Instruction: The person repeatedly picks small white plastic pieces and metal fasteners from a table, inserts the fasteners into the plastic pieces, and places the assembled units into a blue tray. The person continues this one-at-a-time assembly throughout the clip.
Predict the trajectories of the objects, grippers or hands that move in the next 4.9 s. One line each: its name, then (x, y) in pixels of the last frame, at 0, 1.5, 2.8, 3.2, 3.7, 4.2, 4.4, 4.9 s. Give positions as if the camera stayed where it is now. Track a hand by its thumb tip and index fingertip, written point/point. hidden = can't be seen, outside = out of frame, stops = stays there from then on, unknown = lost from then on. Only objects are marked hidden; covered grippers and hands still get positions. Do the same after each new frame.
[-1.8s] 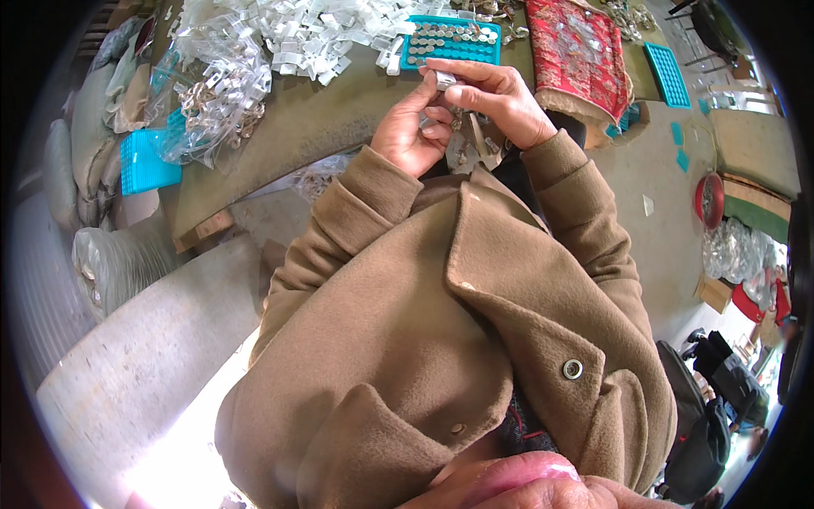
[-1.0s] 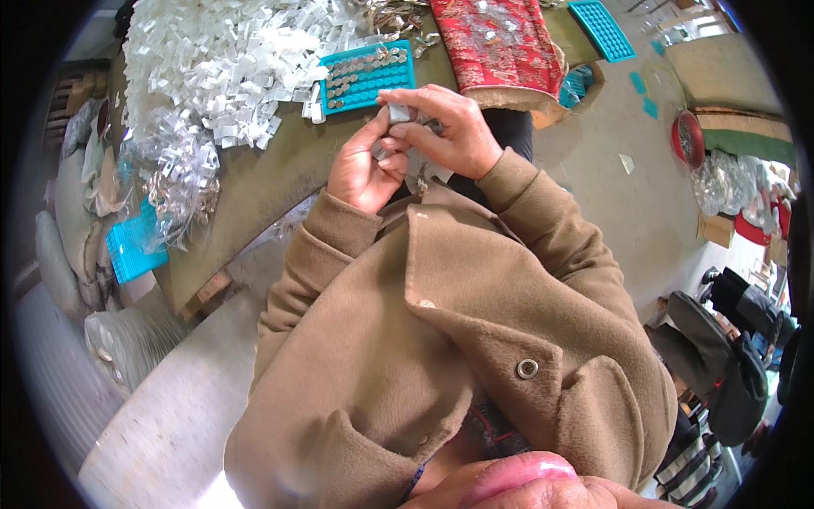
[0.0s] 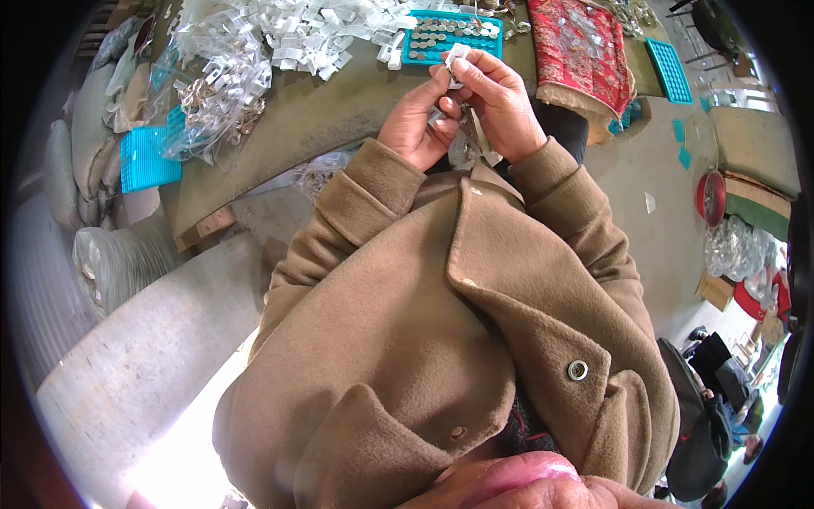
white hinged plastic case: (455, 61) (427, 55) (427, 54) (433, 54) (458, 54) (420, 37) (427, 39) (434, 33)
closed white plastic case with wired lights: (435, 117) (412, 116) (410, 112) (416, 112) (407, 99) (399, 87) (403, 89) (413, 88)
small circuit board with wired lights: (463, 115) (426, 79) (422, 77) (429, 79) hidden hidden hidden hidden
left hand: (435, 68)/(448, 71) (409, 66)/(423, 70) (405, 65)/(419, 67) (410, 64)/(429, 64) (446, 59)/(444, 65) (397, 38)/(426, 43) (403, 44)/(430, 46) (418, 41)/(435, 35)
right hand: (462, 61)/(444, 57) (430, 60)/(406, 60) (428, 60)/(403, 57) (431, 60)/(410, 53) (460, 54)/(437, 41) (472, 49)/(452, 44) (468, 54)/(451, 52) (452, 58)/(447, 29)

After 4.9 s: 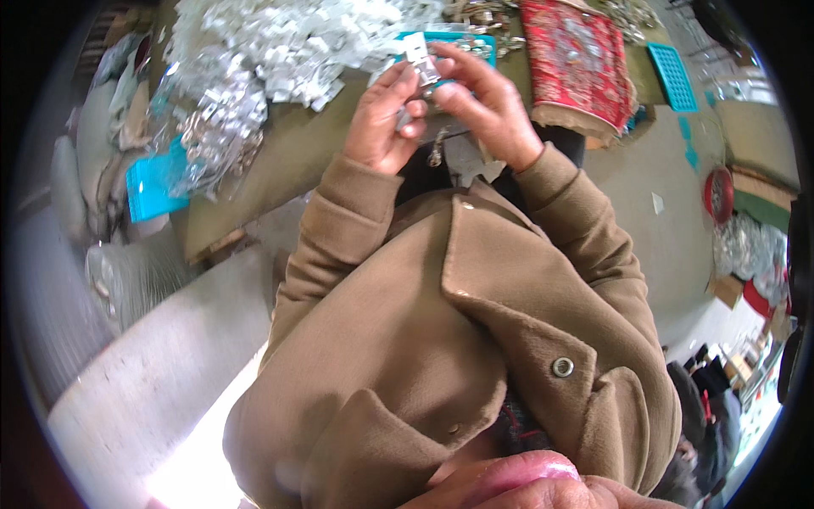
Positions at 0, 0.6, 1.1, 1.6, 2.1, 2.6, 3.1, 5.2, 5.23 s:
white hinged plastic case: (421, 61) (432, 78) (440, 75) (445, 88) (445, 85) (434, 86) (385, 94) hidden hidden
closed white plastic case with wired lights: (403, 121) (404, 126) (413, 122) (422, 133) (422, 130) (415, 132) (404, 132) hidden hidden
small green circuit board with wired lights: hidden hidden hidden hidden hidden hidden outside (409, 57) (408, 62)
left hand: (405, 71)/(423, 63) (423, 80)/(431, 83) (429, 79)/(441, 78) (434, 98)/(445, 91) (432, 94)/(445, 87) (424, 95)/(441, 85) (416, 87)/(421, 91) (392, 38)/(389, 43) (388, 45)/(383, 50)
right hand: (441, 87)/(435, 55) (557, 69)/(550, 68) (626, 24)/(629, 19) outside outside outside outside (422, 33)/(412, 18) (422, 44)/(411, 28)

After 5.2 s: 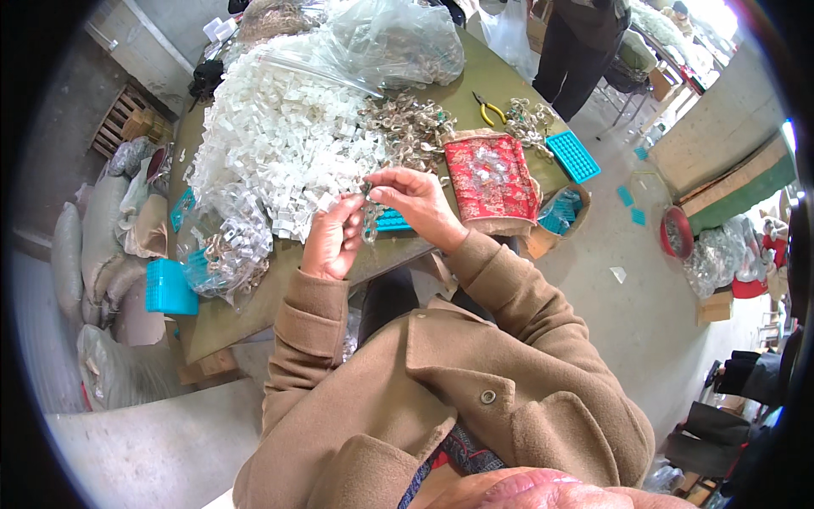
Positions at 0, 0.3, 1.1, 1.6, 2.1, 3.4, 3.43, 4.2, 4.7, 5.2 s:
white hinged plastic case: hidden (346, 216) (365, 238) (363, 212) (375, 210) (371, 207) (371, 207) (374, 208) (378, 212) (374, 218)
closed white plastic case with wired lights: hidden hidden (373, 284) (378, 273) (376, 269) hidden hidden (378, 266) (378, 266) (376, 279)
small green circuit board with wired lights: (369, 206) (369, 218) (398, 225) (392, 224) (389, 234) (379, 222) (379, 222) (381, 222) (383, 227) (384, 233)
left hand: (356, 196)/(354, 199) (358, 217)/(354, 216) (390, 240)/(394, 238) (375, 224)/(382, 215) (374, 226)/(374, 211) (369, 226)/(369, 211) (369, 226)/(368, 211) (369, 227)/(370, 210) (372, 227)/(373, 210) (371, 226)/(375, 221)
right hand: (376, 193)/(369, 184) (383, 202)/(384, 196) (400, 208)/(398, 208) (393, 224)/(395, 226) (388, 224)/(385, 226) (384, 227)/(376, 212) (383, 226)/(376, 213) (386, 218)/(382, 224) stops

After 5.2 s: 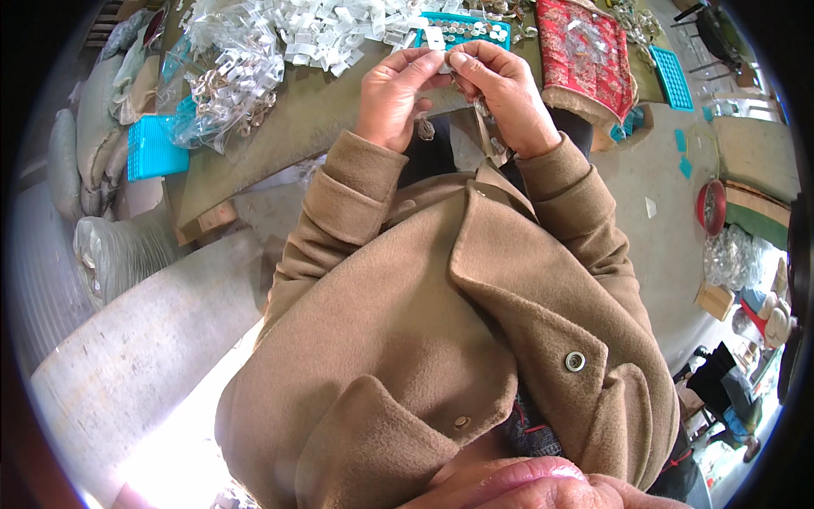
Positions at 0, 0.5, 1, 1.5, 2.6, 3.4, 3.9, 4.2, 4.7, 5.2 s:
white hinged plastic case: (438, 46) (422, 49) (412, 47) (428, 73) (430, 70) (437, 63) (442, 66) (441, 68) (447, 74) (447, 65)
closed white plastic case with wired lights: (424, 125) (402, 96) (388, 98) (411, 123) (411, 117) (432, 134) (426, 137) (432, 141) (429, 123) (438, 140)
small green circuit board with wired lights: (448, 67) (446, 65) (441, 69) (447, 104) (443, 103) (446, 96) (444, 101) (446, 103) (447, 93) (449, 87)
silver button battery: hidden hidden hidden hidden (472, 46) (462, 53) (438, 83) hidden hidden hidden
left hand: (431, 56)/(435, 52) (410, 53)/(425, 48) (397, 51)/(415, 46) (424, 86)/(434, 83) (424, 82)/(436, 81) (432, 76)/(441, 74) (437, 85)/(440, 75) (434, 82)/(440, 79) (438, 82)/(445, 88) (441, 81)/(448, 78)
right hand: (457, 56)/(444, 57) (468, 60)/(468, 48) (453, 66)/(452, 64) (510, 74)/(511, 72) (473, 48)/(472, 41) (463, 56)/(467, 45) (449, 82)/(453, 77) (454, 89)/(447, 80) (486, 61)/(484, 54) (478, 63)/(474, 54)

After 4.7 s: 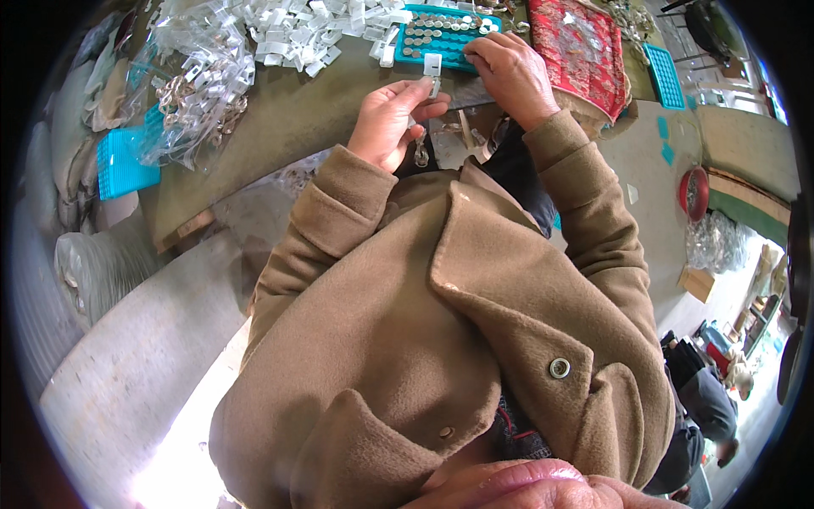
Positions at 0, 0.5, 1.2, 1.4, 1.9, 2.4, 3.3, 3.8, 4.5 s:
white hinged plastic case: (432, 73) (432, 62) (446, 72) (460, 68) (459, 78) (446, 82) (510, 89) (522, 88) (552, 66)
closed white plastic case with wired lights: (413, 125) (422, 143) (428, 140) (426, 139) (421, 128) (421, 125) (467, 118) (491, 116) (520, 95)
small green circuit board with wired lights: (432, 93) (434, 87) (440, 82) (445, 79) (456, 94) (458, 120) (495, 133) (504, 110) (534, 86)
silver button battery: (468, 53) (459, 55) (444, 78) hidden hidden hidden hidden hidden hidden
small clear plastic tab: hidden hidden hidden hidden hidden hidden hidden (564, 66) (582, 65)
left hand: (422, 81)/(430, 87) (427, 80)/(433, 76) (446, 86)/(442, 71) (446, 86)/(446, 68) (436, 83)/(449, 85) (422, 70)/(436, 77) (504, 85)/(517, 95) (519, 83)/(529, 92) (538, 54)/(551, 64)
right hand: (474, 57)/(472, 49) (466, 60)/(461, 50) (457, 81)/(457, 71) (459, 77)/(465, 53) (460, 73)/(446, 81) (459, 92)/(435, 69) (589, 72)/(592, 69) (568, 71)/(574, 67) (596, 76)/(588, 65)

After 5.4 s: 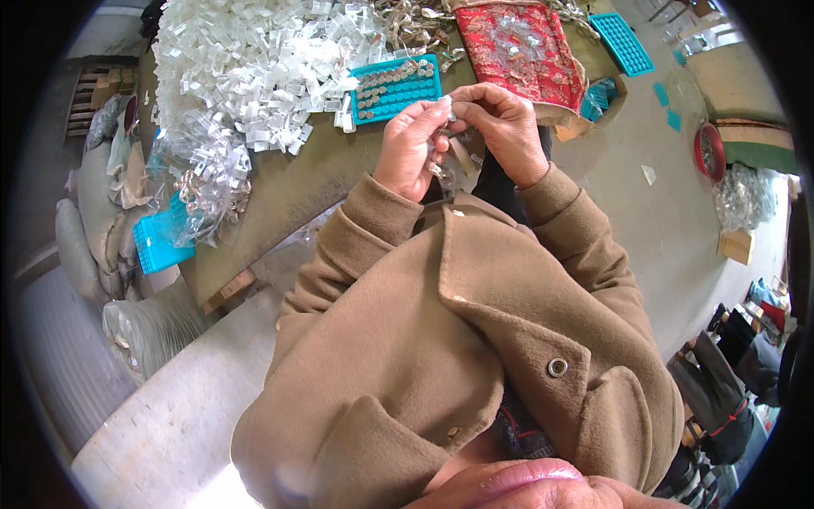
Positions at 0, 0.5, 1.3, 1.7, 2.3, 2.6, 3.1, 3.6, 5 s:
white hinged plastic case: (446, 108) (428, 122) (146, 185) hidden hidden hidden hidden hidden hidden
closed white plastic case with wired lights: (431, 151) (410, 158) hidden hidden hidden hidden hidden hidden hidden
small green circuit board with wired lights: (440, 137) (421, 146) hidden hidden hidden hidden hidden hidden hidden
small green circuit board with wired lights: hidden hidden hidden (415, 35) (406, 74) (408, 111) (412, 124) (404, 128) (388, 128)
white hinged plastic case: hidden hidden hidden hidden hidden (343, 123) (343, 123) (343, 116) (365, 115)
small clear plastic tab: (453, 111) (433, 123) hidden hidden hidden hidden hidden hidden hidden
left hand: (442, 102)/(449, 108) (420, 114)/(427, 118) (125, 184)/(131, 171) (292, 100)/(307, 89) (398, 101)/(390, 100) (401, 119)/(401, 118) (401, 142)/(402, 139) (349, 123)/(339, 119) (369, 133)/(370, 116)
right hand: (458, 108)/(451, 98) (444, 120)/(439, 112) (416, 64)/(416, 53) (423, 36)/(418, 24) (417, 77)/(409, 66) (413, 107)/(417, 105) (419, 120)/(417, 117) (406, 133)/(408, 134) (393, 126)/(390, 129)

